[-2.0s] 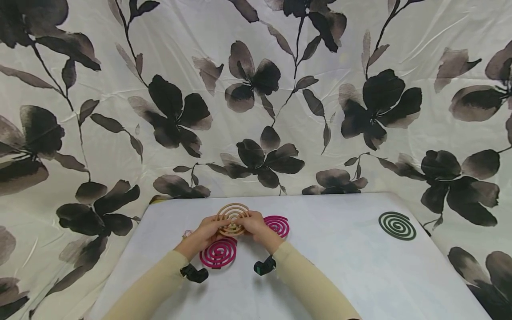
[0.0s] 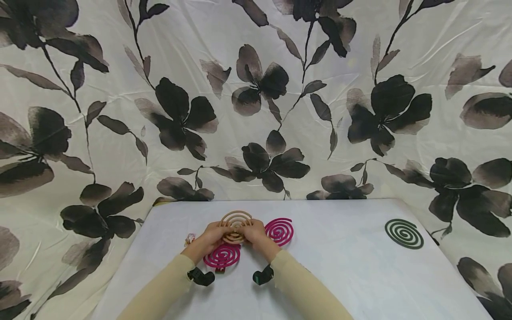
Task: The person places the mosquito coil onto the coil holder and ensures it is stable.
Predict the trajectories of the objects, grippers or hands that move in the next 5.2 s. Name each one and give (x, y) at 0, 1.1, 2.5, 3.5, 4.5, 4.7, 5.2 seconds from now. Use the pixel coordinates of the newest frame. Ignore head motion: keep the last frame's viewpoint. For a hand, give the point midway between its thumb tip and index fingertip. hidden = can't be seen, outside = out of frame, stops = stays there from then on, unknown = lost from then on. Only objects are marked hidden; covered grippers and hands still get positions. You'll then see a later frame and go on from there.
left hand: (227, 225) (230, 223) (229, 223) (220, 222) (203, 220) (196, 220) (185, 236)
right hand: (233, 225) (234, 223) (237, 222) (242, 221) (256, 217) (264, 215) (291, 216)

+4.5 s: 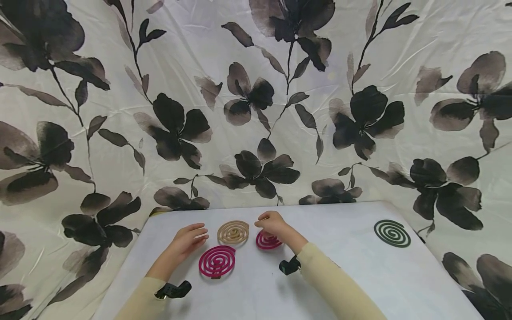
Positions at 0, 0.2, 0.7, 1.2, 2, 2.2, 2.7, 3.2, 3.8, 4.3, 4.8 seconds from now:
left hand: (198, 226) (192, 226) (182, 241) (176, 255) (200, 247) (209, 245) (231, 241) (248, 242) (260, 247) (270, 252) (275, 257)
right hand: (250, 221) (257, 219) (282, 219) (308, 231) (334, 237) (339, 236) (354, 232) (366, 232) (375, 237) stops

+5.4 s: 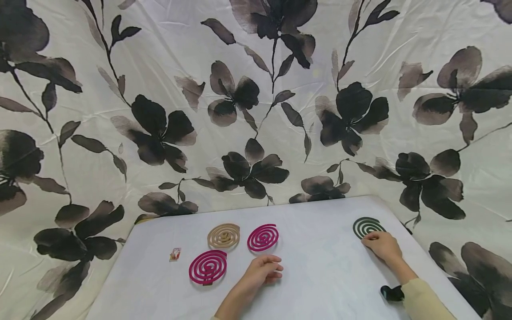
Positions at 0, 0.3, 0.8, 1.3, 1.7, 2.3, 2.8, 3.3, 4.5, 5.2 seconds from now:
dark green mosquito coil: (370, 229) (367, 231) (358, 234) (351, 237) (344, 241) (338, 246) (335, 248) (336, 248) (334, 251) (332, 251)
left hand: (272, 260) (278, 259) (282, 261) (288, 261) (291, 262) (296, 263) (300, 263) (305, 256) (308, 250) (305, 251)
right hand: (355, 239) (353, 240) (346, 244) (338, 248) (332, 253) (327, 259) (327, 256) (337, 241) (336, 243) (332, 241)

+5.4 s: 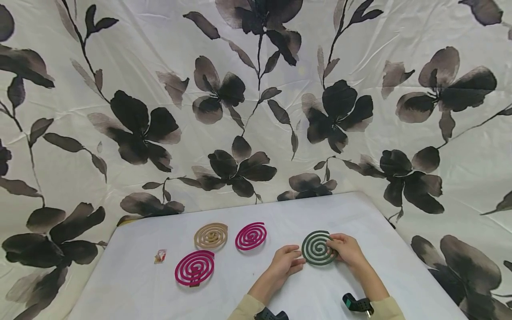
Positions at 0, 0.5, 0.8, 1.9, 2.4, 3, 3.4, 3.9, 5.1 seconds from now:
dark green mosquito coil: (318, 248) (314, 249) (308, 250) (288, 269) (271, 265) (245, 266) (232, 268) (216, 272) (184, 265)
left hand: (292, 248) (290, 251) (286, 249) (269, 259) (251, 258) (226, 258) (213, 261) (197, 265) (165, 259)
right hand: (319, 238) (316, 240) (310, 243) (285, 258) (270, 257) (246, 261) (232, 263) (216, 267) (183, 262)

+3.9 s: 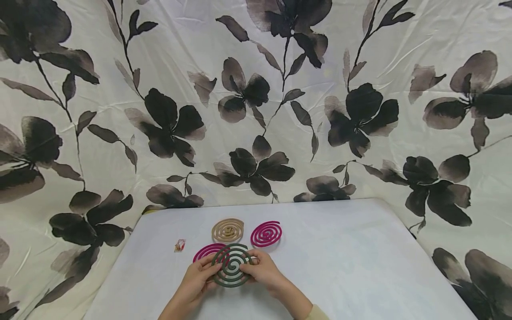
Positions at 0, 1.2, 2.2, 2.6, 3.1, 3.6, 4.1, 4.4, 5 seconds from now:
dark green mosquito coil: (232, 265) (202, 256) (187, 246) (180, 245) (177, 241) stops
left hand: (214, 256) (185, 249) (172, 240) (167, 238) (166, 234) (165, 233) (166, 237) stops
right hand: (233, 260) (202, 252) (188, 242) (181, 241) (179, 239) stops

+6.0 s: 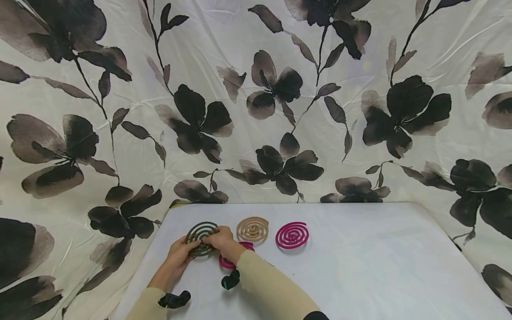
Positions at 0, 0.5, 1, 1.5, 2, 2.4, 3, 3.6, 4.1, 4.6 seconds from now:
right hand: (200, 236) (201, 236) (201, 236) (201, 237) (201, 236) (202, 234) (203, 235) (206, 235) (211, 232) (217, 233)

